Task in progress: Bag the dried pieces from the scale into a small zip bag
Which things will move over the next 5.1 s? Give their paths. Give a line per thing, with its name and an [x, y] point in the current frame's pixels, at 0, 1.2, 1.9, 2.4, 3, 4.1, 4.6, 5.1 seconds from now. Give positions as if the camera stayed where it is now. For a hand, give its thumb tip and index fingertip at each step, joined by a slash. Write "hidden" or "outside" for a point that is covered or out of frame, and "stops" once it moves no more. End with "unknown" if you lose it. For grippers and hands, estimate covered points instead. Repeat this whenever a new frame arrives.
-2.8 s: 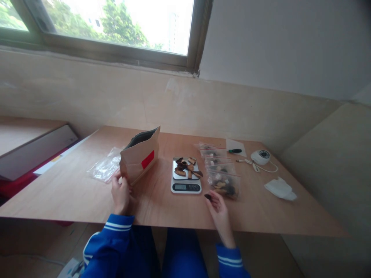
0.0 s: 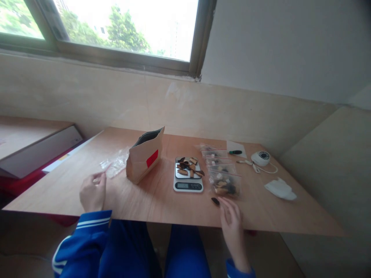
small clear zip bag: [115, 166] [163, 187] [171, 185] [170, 183] [173, 182] [166, 182] [164, 182] [167, 183]
handful of brown dried pieces: [190, 171] [190, 171] [190, 170] [188, 168] [180, 163] [167, 183] [164, 184] [168, 185]
handful of brown dried pieces: [185, 163] [185, 163] [185, 163] [185, 163] hidden [180, 163] [180, 164] [175, 160]
left hand: [105, 174]/[104, 175] [151, 197]/[151, 194] [162, 180]/[161, 184] [161, 182]/[158, 186] [166, 183]/[164, 185] [156, 185]/[155, 185] [154, 182]/[153, 185] [158, 183]/[155, 185]
right hand: [222, 208]/[218, 199] [178, 191]/[176, 197] [190, 172]/[189, 164] [195, 171]/[190, 165] [183, 169]/[175, 164] [176, 168]/[178, 157] [177, 165]/[178, 164] [176, 153]/[172, 157]

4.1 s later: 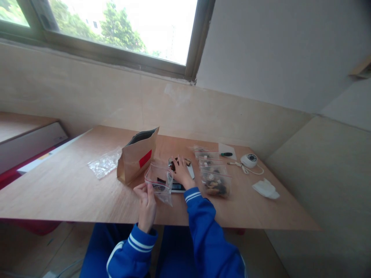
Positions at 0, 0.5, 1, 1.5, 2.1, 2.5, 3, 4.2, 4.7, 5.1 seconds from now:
small clear zip bag: [159, 182] [157, 182] [161, 184] [158, 182] [160, 184] [158, 187] [170, 184] [175, 198] [180, 205] [181, 207]
handful of brown dried pieces: [173, 164] [173, 165] [169, 161] [157, 180] [158, 181] [157, 184] [167, 189] [174, 203] [179, 209] [179, 212]
tan dried slice: [188, 161] [188, 161] hidden hidden [176, 155] hidden hidden hidden hidden hidden
left hand: [149, 185]/[148, 186] [147, 183]/[146, 186] [151, 184]/[148, 186] [147, 183]/[146, 187] [149, 184]/[147, 187] [148, 186]/[146, 188] [156, 188]/[144, 181] [155, 188]/[157, 181] [157, 194]/[158, 193] [158, 198]/[157, 197]
right hand: [169, 169]/[172, 158] [171, 166]/[172, 165] [171, 154]/[166, 158] [176, 156]/[170, 154] [180, 156]/[177, 156] [169, 187]/[165, 182] [191, 187]/[190, 186] [198, 188]/[195, 187] [209, 193]/[205, 192] [212, 196]/[206, 197]

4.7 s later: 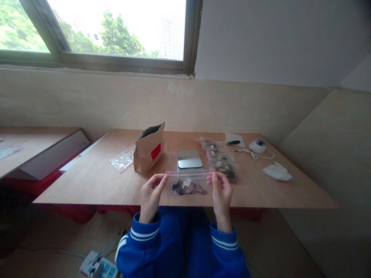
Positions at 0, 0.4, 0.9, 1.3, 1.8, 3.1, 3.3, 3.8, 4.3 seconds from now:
left hand: [168, 176]/[169, 177] [169, 179]/[169, 179] [171, 177]/[171, 180] [170, 178]/[170, 180] [175, 179]/[175, 176] [174, 178]/[173, 179] [177, 180]/[177, 179] [178, 182]/[178, 179] [179, 185]/[179, 183]
right hand: [214, 173]/[211, 174] [216, 176]/[213, 178] [206, 177]/[203, 177] [204, 178]/[203, 179] [202, 178]/[196, 175] [196, 182]/[193, 180] [198, 182]/[194, 182] [198, 184]/[194, 186] [196, 182]/[196, 186]

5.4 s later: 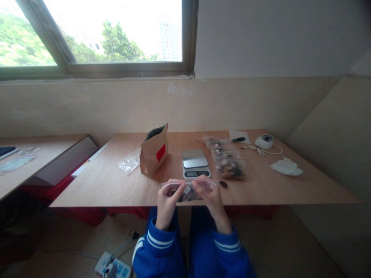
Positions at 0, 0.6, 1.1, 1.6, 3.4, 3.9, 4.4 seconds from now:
brown paper pouch with red label: [154, 151] [154, 151] [154, 151] [154, 151] hidden hidden [164, 159]
small clear zip bag: [188, 191] [189, 191] [188, 192] [213, 181] [229, 165] stops
dark oval dried piece: [224, 185] [224, 185] [224, 185] hidden hidden [198, 161] [198, 159]
handful of brown dried pieces: [188, 194] [189, 195] [187, 195] [212, 186] [228, 169] stops
left hand: [185, 185]/[186, 187] [187, 185]/[186, 189] [186, 186]/[188, 187] [176, 181]/[182, 181] unknown
right hand: [193, 183]/[192, 185] [193, 184]/[192, 184] [190, 182]/[188, 184] [223, 170]/[224, 171] [226, 193]/[221, 193] [201, 155]/[196, 155] [196, 157]/[192, 154]

